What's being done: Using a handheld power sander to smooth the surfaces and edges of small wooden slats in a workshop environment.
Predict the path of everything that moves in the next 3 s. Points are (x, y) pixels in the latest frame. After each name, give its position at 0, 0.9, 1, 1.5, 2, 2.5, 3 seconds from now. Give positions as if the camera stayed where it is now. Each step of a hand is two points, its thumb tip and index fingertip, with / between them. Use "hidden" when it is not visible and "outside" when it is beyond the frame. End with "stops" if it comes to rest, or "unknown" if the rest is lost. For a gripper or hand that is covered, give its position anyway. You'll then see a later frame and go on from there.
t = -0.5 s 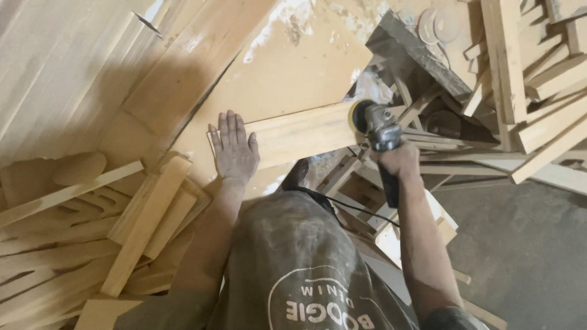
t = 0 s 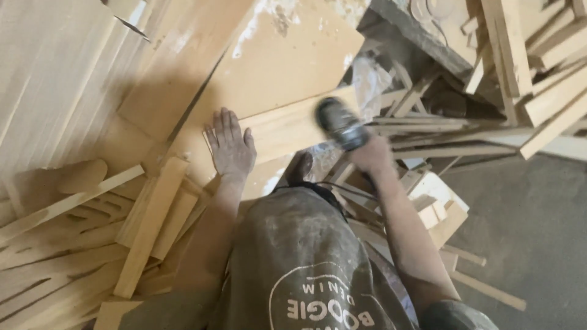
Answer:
handheld power sander with yellow disc: (349, 134) (373, 162) (387, 155) (373, 130) (344, 163) (415, 186) (438, 210)
wide light wooden slat: (283, 130) (285, 132) (285, 130) (283, 132) (284, 133) (287, 133) (275, 92)
left hand: (250, 132)/(231, 115) (248, 131)/(231, 115) (247, 131)/(231, 115) (249, 132)/(231, 115) (247, 131)/(231, 115) (306, 147)/(299, 114) (278, 100)/(275, 83)
right hand: (353, 156)/(357, 144) (366, 180)/(374, 166) (376, 176)/(386, 164) (365, 148)/(372, 137) (342, 181)/(347, 167) (403, 185)/(402, 183) (426, 215)/(429, 205)

